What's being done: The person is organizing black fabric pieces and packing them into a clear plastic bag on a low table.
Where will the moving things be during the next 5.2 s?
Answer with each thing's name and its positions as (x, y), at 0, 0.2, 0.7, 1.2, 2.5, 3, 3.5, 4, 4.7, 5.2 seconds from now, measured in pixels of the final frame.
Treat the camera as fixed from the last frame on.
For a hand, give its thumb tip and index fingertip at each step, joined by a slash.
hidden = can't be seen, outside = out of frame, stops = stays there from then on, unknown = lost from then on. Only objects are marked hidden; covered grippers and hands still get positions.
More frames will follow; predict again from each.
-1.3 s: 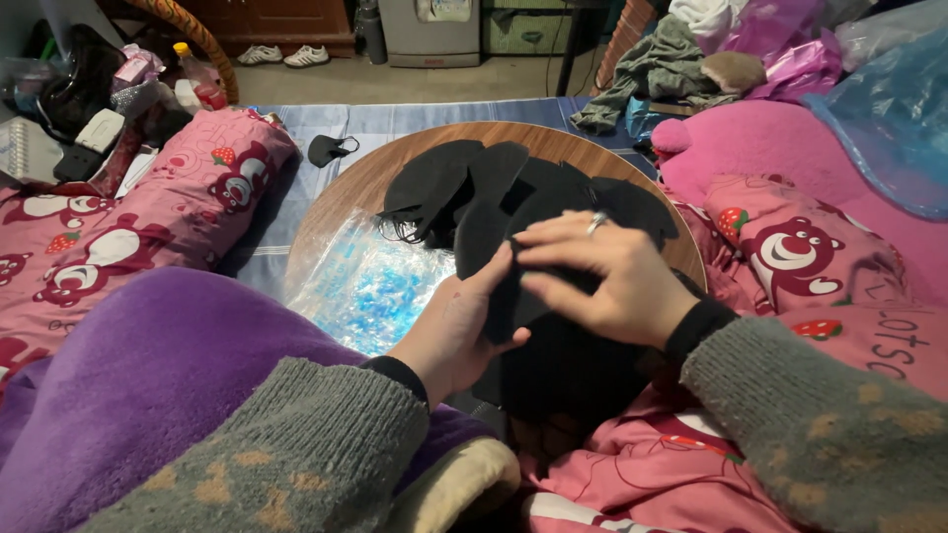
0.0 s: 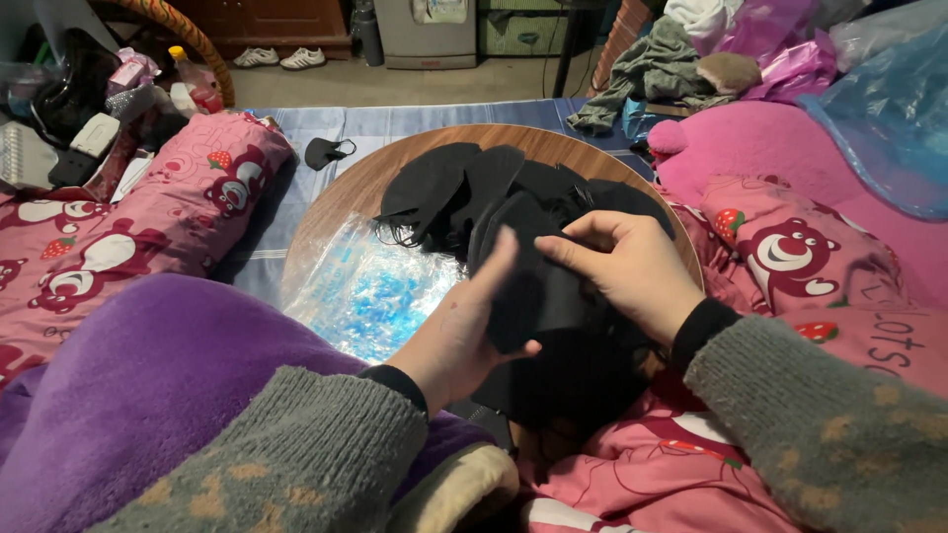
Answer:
stack of black fabric masks: (530, 274) (531, 274) (533, 277) (532, 282) (524, 272) (526, 278) (508, 274) (516, 277) (530, 280) (534, 276)
single black fabric mask: hidden hidden hidden hidden (635, 283) (636, 247) (547, 271) (546, 256) (539, 264) (537, 273)
left hand: (507, 221)/(547, 256) (540, 249)/(549, 267) (547, 260)/(547, 276) (540, 258)/(549, 284) (523, 238)/(530, 270) (527, 245)/(530, 279) (494, 224)/(527, 267) (528, 243)/(533, 272) (545, 244)/(548, 272) (548, 263)/(551, 282)
right hand: (542, 243)/(554, 244) (539, 245)/(553, 244) (537, 246)/(552, 233) (542, 237)/(531, 220) (619, 243)/(616, 228) (633, 198)/(632, 194) (527, 280)/(516, 273) (565, 219)/(577, 202) (550, 229)/(557, 208) (543, 241)/(553, 216)

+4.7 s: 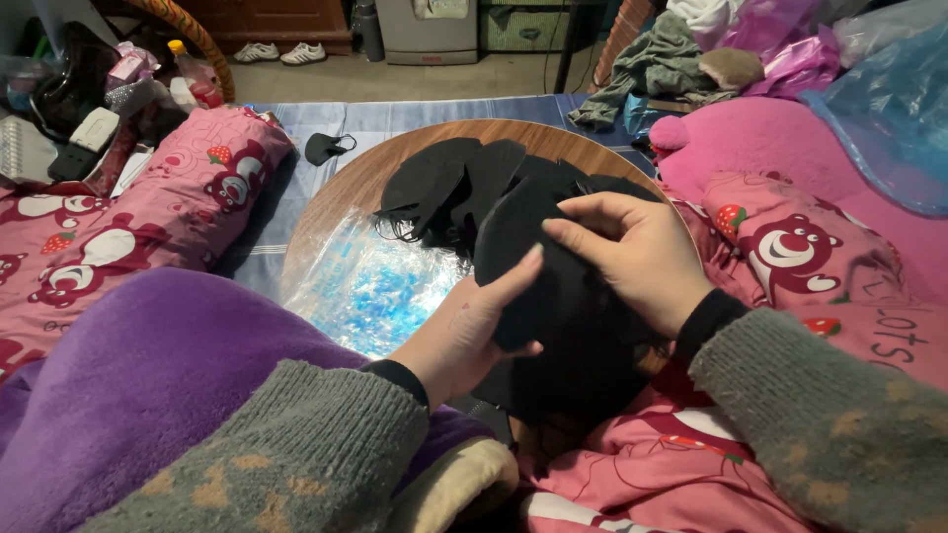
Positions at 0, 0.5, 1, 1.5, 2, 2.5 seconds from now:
stack of black fabric masks: (530, 274) (534, 270) (534, 274) (540, 289) (520, 257) (555, 287)
left hand: (546, 236)/(548, 266) (548, 256)/(551, 276) (546, 250)/(548, 281) (559, 277)/(545, 304) (513, 218)/(522, 262) (565, 257)/(557, 298)
right hand: (550, 223)/(558, 202) (543, 235)/(553, 210) (544, 227)/(537, 198) (513, 262)/(504, 222) (573, 266)/(561, 227) (546, 241)/(540, 261)

